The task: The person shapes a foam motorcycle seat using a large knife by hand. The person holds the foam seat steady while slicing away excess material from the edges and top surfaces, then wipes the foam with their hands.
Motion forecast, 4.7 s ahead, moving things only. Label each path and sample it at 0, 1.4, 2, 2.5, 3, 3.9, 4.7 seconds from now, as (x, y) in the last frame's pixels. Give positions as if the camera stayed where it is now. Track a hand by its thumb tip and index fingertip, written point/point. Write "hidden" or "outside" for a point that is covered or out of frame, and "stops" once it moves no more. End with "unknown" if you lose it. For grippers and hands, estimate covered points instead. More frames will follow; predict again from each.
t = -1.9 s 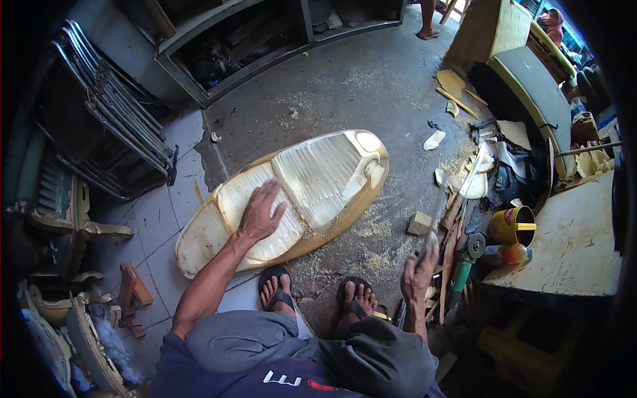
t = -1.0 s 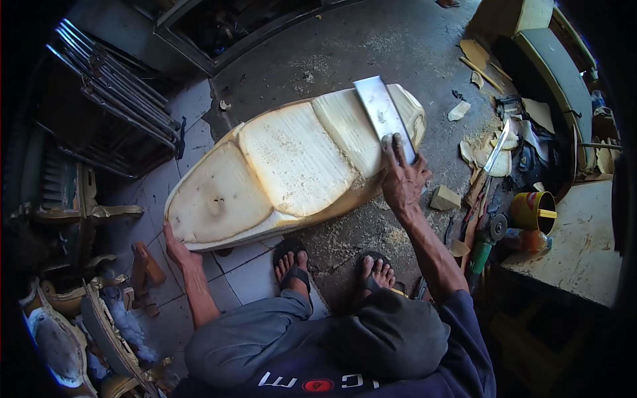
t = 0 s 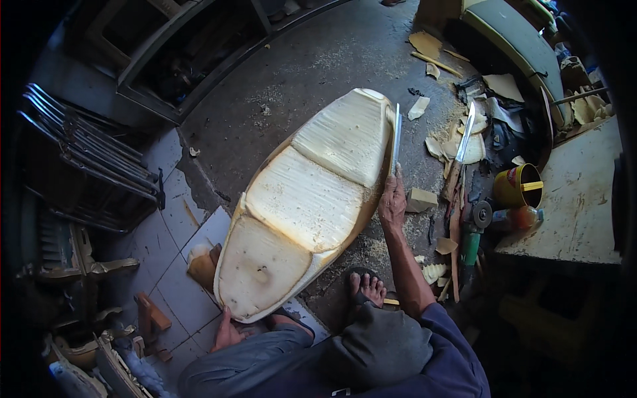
cream foam motorcycle seat: (305, 204) (322, 198) (332, 196) (330, 189) (329, 182) hidden (333, 188)
flat rectangular metal rasp blade: (396, 149) (378, 124) (384, 109) (376, 114) (388, 165) (391, 115) (383, 99)
left hand: (223, 305)/(239, 304) (364, 167)/(358, 139) (367, 169)/(361, 139) unknown
right hand: (392, 176)/(396, 167) (378, 154)/(381, 154) (383, 149)/(383, 150) (379, 146)/(380, 145) (390, 182)/(390, 173) (394, 137)/(393, 139) (397, 129)/(396, 132)

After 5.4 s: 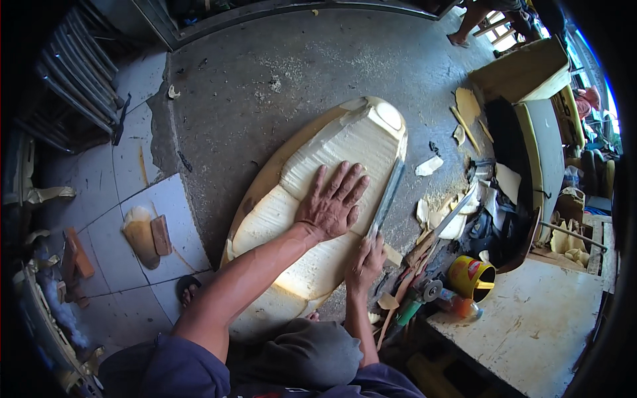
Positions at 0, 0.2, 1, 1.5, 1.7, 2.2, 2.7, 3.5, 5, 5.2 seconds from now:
cream foam motorcycle seat: (315, 214) (316, 218) (318, 212) (326, 211) (323, 207) (329, 206) (330, 208) (331, 203) (326, 195) (334, 199)
flat rectangular metal rasp blade: (384, 207) (408, 156) (380, 208) (394, 164) (373, 214) (382, 215) (393, 152) (389, 168) (377, 190) (393, 162)
left hand: (354, 207)/(366, 176) (358, 207)/(369, 176) (351, 204)/(362, 174) (348, 201)/(359, 172) (345, 199)/(355, 169) (349, 200)/(359, 169) (345, 197)/(354, 167) (346, 198)/(355, 167) (341, 196)/(349, 165) (345, 201)/(353, 169)
right hand: (368, 237)/(374, 223) (396, 182)/(400, 174) (368, 219)/(385, 206) (382, 178)/(391, 174) (364, 214)/(377, 208) (369, 217)/(382, 212) (380, 169)/(385, 168) (381, 180)/(385, 179) (371, 197)/(374, 196) (382, 174)/(384, 175)

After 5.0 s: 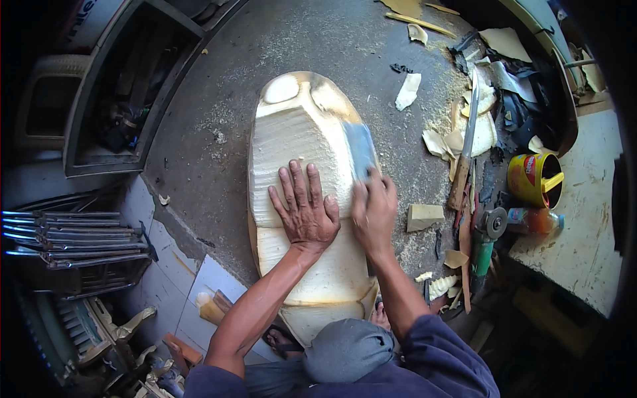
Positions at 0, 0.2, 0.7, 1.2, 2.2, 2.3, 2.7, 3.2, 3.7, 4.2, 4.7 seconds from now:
flat rectangular metal rasp blade: (363, 164) (359, 124) (332, 96) (320, 92) (365, 148) (365, 138) (374, 174) (367, 128) (327, 102) (334, 124) (366, 170)
right hand: (360, 177)/(367, 172) (355, 147)/(362, 143) (338, 116)/(346, 110) (325, 116)/(335, 114) (353, 154)/(362, 142) (356, 141)/(363, 132) (365, 173)/(373, 159) (357, 149)/(364, 143) (331, 125)/(340, 119) (334, 150)/(342, 141) (355, 177)/(363, 166)

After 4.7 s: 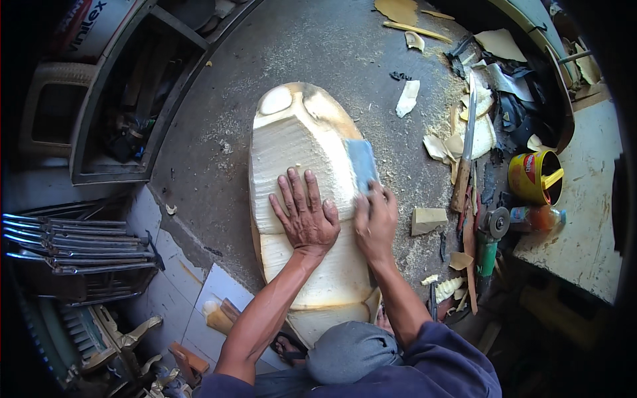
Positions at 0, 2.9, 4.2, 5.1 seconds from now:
flat rectangular metal rasp blade: (364, 177) (342, 156) (332, 141) (318, 143)
right hand: (354, 185)/(361, 174) (344, 159)/(349, 151) (333, 154)/(337, 143) (335, 161)/(341, 149)

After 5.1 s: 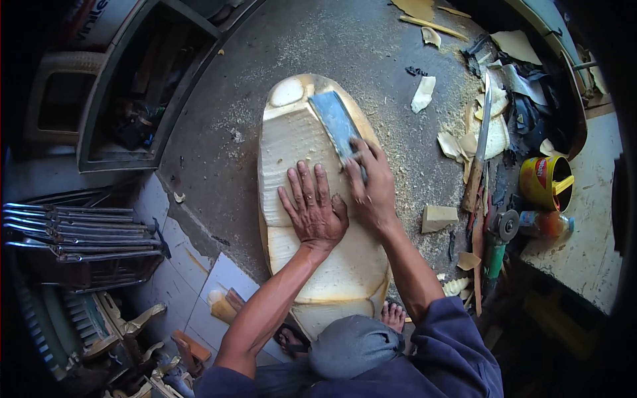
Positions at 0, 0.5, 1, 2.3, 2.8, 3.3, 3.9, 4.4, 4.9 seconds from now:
cream foam motorcycle seat: (322, 207) (336, 208) (337, 208) (332, 224) (330, 223) (332, 223) (334, 220) (335, 218) (327, 221)
flat rectangular metal rasp blade: (339, 134) (370, 121) (398, 162) (381, 119) (398, 168) (396, 160) (349, 82) (359, 88) (348, 94)
left hand: (338, 197)/(321, 166) (343, 196)/(326, 163) (349, 196)/(333, 163) (363, 185)/(345, 153) stops
right hand: (356, 154)/(363, 142) (368, 155)/(375, 141) (392, 167)/(399, 157) (383, 133)/(385, 132) (387, 150)/(384, 140) (389, 152)/(391, 135) (359, 99)/(362, 93) (372, 111)/(375, 104) (364, 113)/(365, 100)

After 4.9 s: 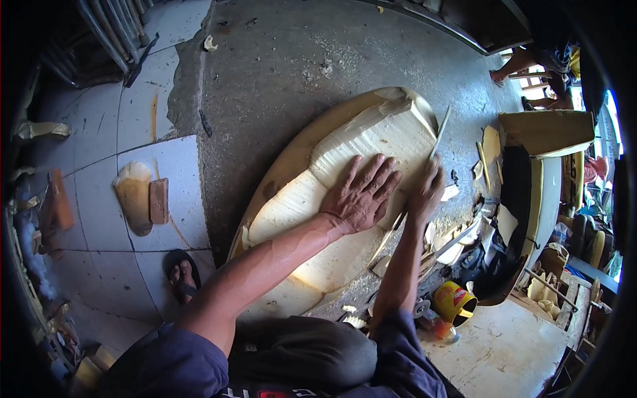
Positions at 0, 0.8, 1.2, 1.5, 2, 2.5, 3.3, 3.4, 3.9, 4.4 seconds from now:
cream foam motorcycle seat: (328, 201) (341, 205) (339, 212) (334, 211) (307, 210) (351, 170) (297, 227) (297, 227) (311, 215) (324, 212)
flat rectangular metal rasp blade: (435, 149) (425, 176) (370, 294) (361, 315) (371, 275) (382, 205) (381, 265) (386, 258) (414, 184) (389, 201)
left hand: (388, 203)/(400, 175) (379, 200)/(400, 171) (375, 192)/(395, 164) (387, 238)/(396, 211) (288, 316)/(279, 302) (221, 300)/(191, 284) (287, 236)/(313, 226) (316, 226)/(347, 214) (374, 202)/(393, 183) (377, 187)/(395, 166)
right hand: (433, 171)/(434, 162) (413, 191)/(415, 186) (383, 297)/(372, 286) (349, 334)/(353, 316) (353, 305)/(361, 299) (372, 215)/(383, 219) (356, 286)/(358, 284) (360, 281)/(362, 279) (393, 201)/(400, 198) (367, 219)/(380, 210)

